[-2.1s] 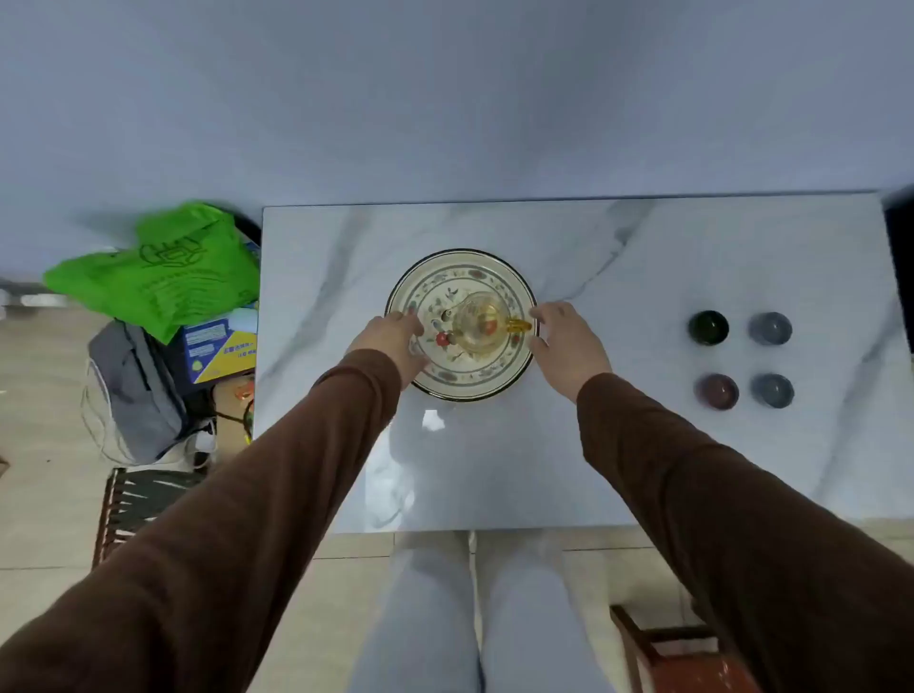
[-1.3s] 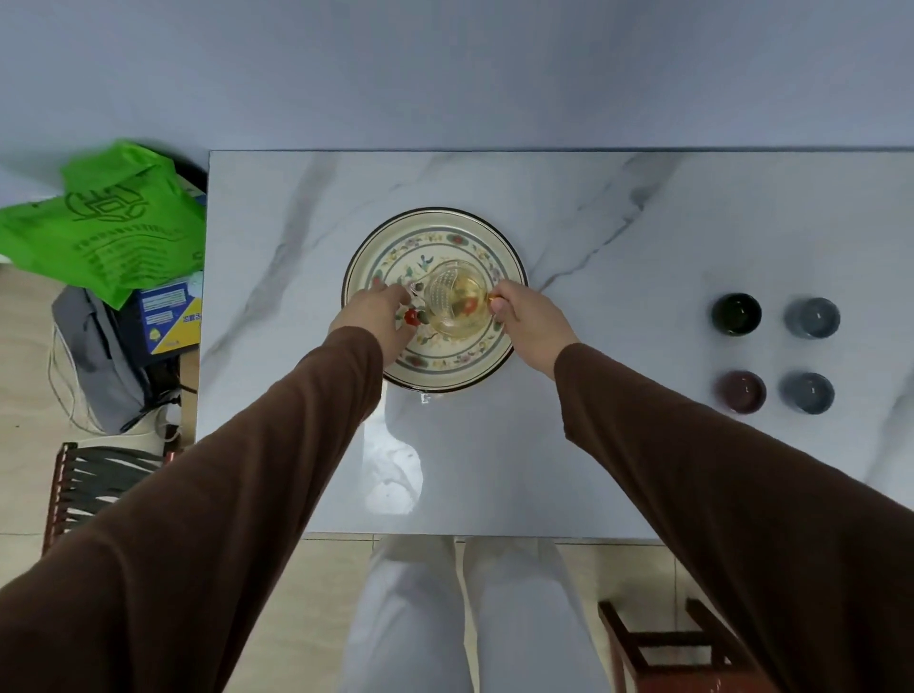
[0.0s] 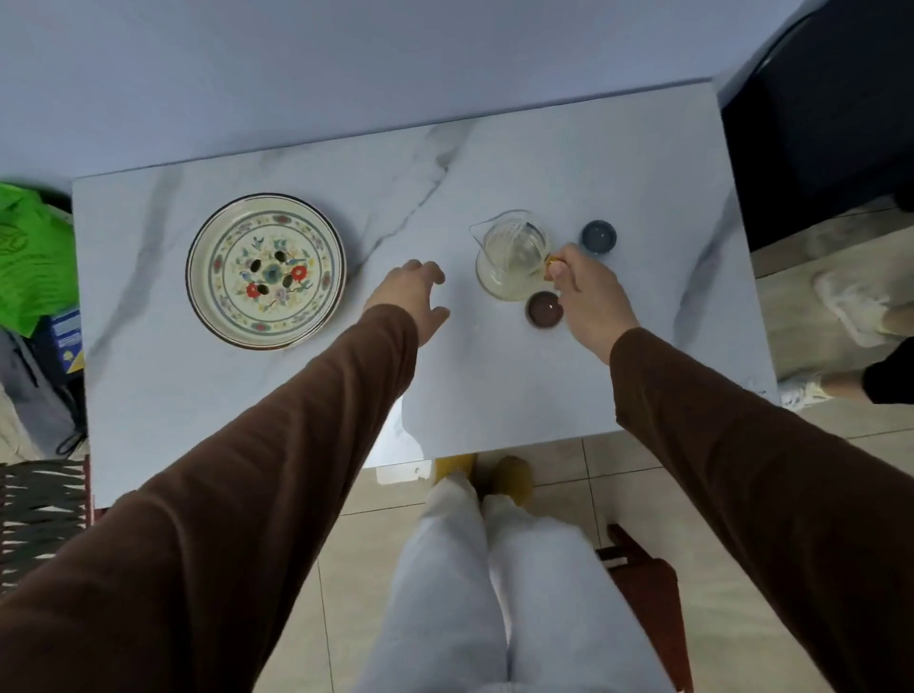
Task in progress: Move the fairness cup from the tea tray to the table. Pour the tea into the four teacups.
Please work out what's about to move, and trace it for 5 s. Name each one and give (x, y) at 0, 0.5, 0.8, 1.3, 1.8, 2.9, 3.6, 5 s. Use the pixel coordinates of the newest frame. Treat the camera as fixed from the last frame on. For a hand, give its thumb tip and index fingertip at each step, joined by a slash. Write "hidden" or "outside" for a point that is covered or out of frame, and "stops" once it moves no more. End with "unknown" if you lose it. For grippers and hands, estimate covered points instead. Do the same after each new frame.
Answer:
glass fairness cup with yellow handle: (513, 256) (581, 227) (605, 217) (598, 178) (587, 186) (582, 222) stops
left hand: (445, 309)/(439, 279) (516, 297)/(500, 268) (544, 299)/(525, 269) (539, 250)/(525, 220) (541, 253)/(525, 223) (538, 269)/(516, 234) stops
right hand: (559, 262)/(550, 278) (630, 228)/(622, 246) (658, 213)/(647, 228) (646, 166)/(635, 182) (626, 163)/(616, 174) (593, 197)/(597, 202) (576, 198)/(587, 202) (575, 196)/(586, 199)

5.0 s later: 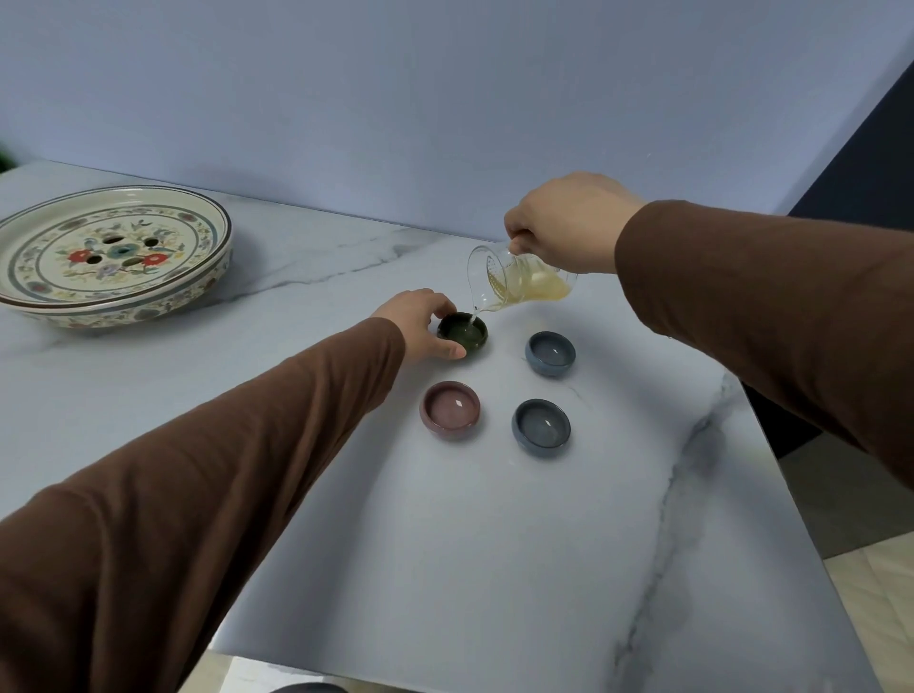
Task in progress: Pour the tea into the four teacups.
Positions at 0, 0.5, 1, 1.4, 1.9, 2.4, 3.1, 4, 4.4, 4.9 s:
glass fairness cup with yellow handle: (520, 276) (520, 277) (548, 291) (538, 336) (520, 361) (515, 360) (514, 359) (510, 360) (531, 359) (625, 331)
left hand: (463, 349)/(453, 314) (463, 348)/(453, 312) (448, 346)/(437, 300) (456, 419)/(443, 364) (453, 434)/(442, 379) (452, 434)/(443, 383) (453, 434)/(444, 383) (453, 433)/(443, 382) (453, 435)/(441, 374) (503, 389)/(489, 325)
right hand: (518, 231)/(532, 243) (518, 231)/(530, 244) (582, 246)/(579, 270) (562, 287)/(562, 308) (525, 314)/(541, 328) (511, 310)/(521, 314) (515, 306)/(531, 313) (500, 303)/(520, 312) (533, 309)/(545, 320) (662, 279)/(655, 305)

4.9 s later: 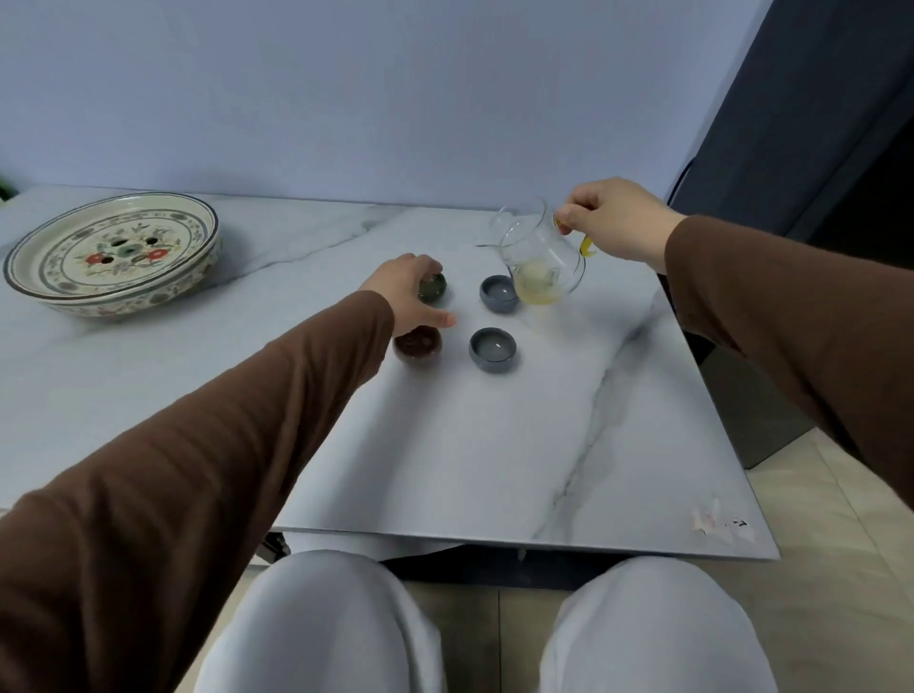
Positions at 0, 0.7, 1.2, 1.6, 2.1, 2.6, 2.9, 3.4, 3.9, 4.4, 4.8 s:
glass fairness cup with yellow handle: (538, 257) (555, 260) (539, 254) (528, 246) (528, 244) (527, 241) (527, 242) (545, 243) (566, 274) (538, 295) (525, 296)
left hand: (453, 319)/(439, 271) (502, 304)/(495, 269) (501, 303)/(495, 275) (499, 304)/(495, 277) (500, 304)/(495, 275) (500, 305)/(495, 277) (500, 305)/(496, 277) (502, 304)/(494, 273) (489, 312)/(480, 283) (499, 365)/(486, 323) (496, 364)/(485, 324)
right hand: (559, 211)/(559, 233) (563, 221)/(568, 235) (542, 218)/(553, 226) (534, 210)/(544, 213) (533, 205)/(541, 208) (529, 203)/(541, 203) (530, 205)/(541, 205) (550, 206)/(559, 214) (582, 235)/(585, 255) (542, 252)/(554, 255) (525, 264)/(539, 263)

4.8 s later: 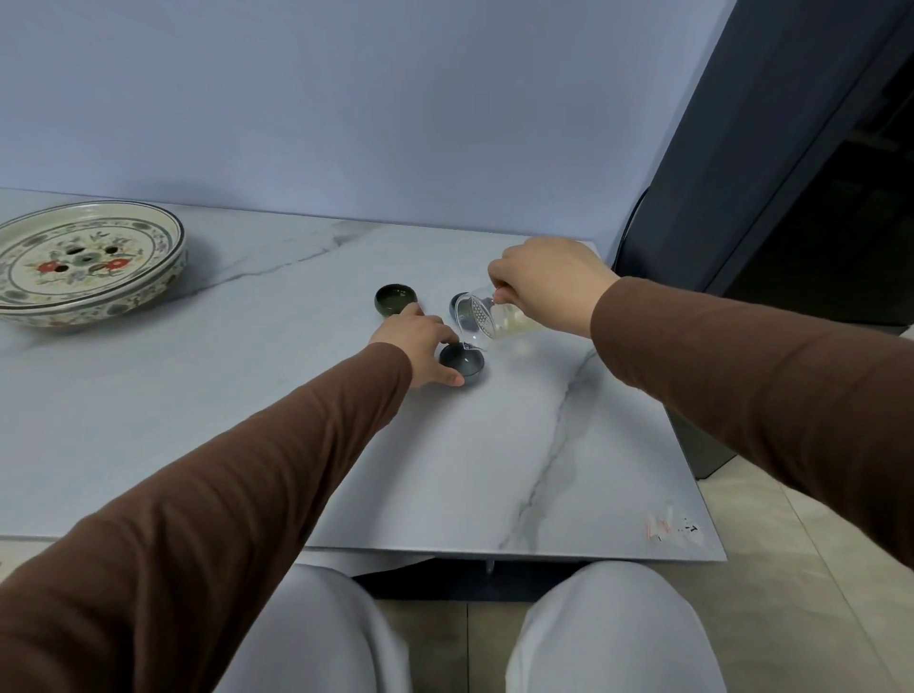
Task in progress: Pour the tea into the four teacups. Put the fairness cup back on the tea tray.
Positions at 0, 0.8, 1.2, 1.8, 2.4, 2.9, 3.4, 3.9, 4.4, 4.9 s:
glass fairness cup with yellow handle: (493, 313) (479, 315) (475, 317) (469, 321) (473, 324) (528, 337) (520, 302) (490, 253) (387, 46) outside
left hand: (465, 378)/(455, 339) (465, 376)/(456, 341) (464, 376)/(456, 340) (465, 376)/(456, 344) (465, 377)/(455, 343) (467, 378)/(455, 335) (453, 338)/(448, 311) (420, 284)/(414, 271) (279, 118)/(283, 115) outside/(32, 29)
right hand: (493, 282)/(506, 282) (484, 281)/(496, 284) (478, 287)/(486, 288) (485, 288)/(484, 298) (482, 290)/(485, 298) (531, 302)/(541, 310) (546, 265)/(546, 282) (528, 222)/(526, 247) (456, 13)/(450, 48) outside

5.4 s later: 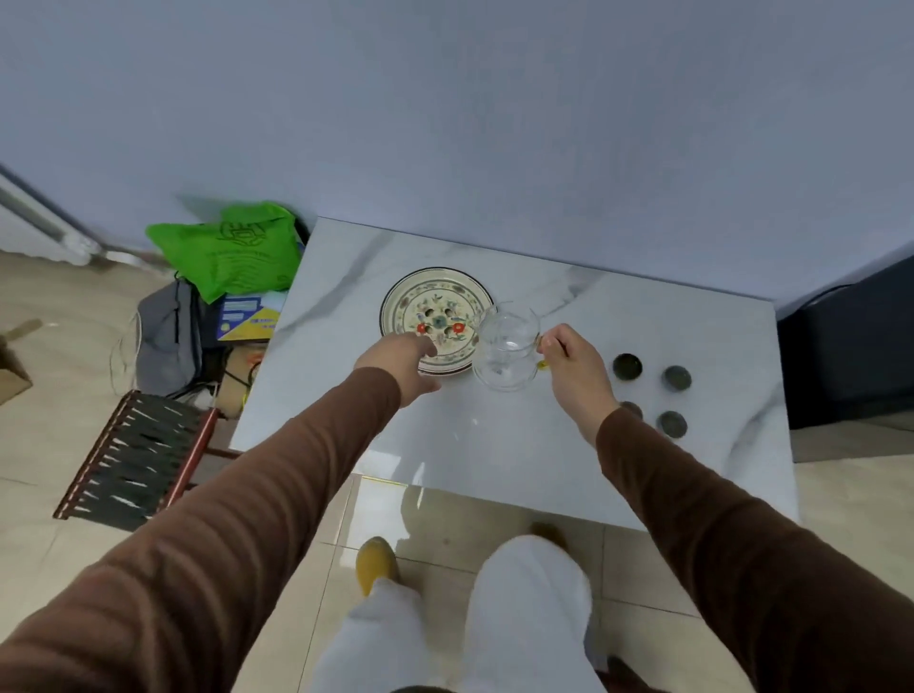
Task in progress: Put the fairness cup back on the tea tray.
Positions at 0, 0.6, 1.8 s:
glass fairness cup with yellow handle: (507, 346) (461, 309) (454, 314)
left hand: (440, 379)/(433, 350) (420, 346)/(420, 327) (420, 343)/(421, 332)
right hand: (551, 341)/(544, 358) (491, 316)/(485, 323) (480, 319)/(478, 319)

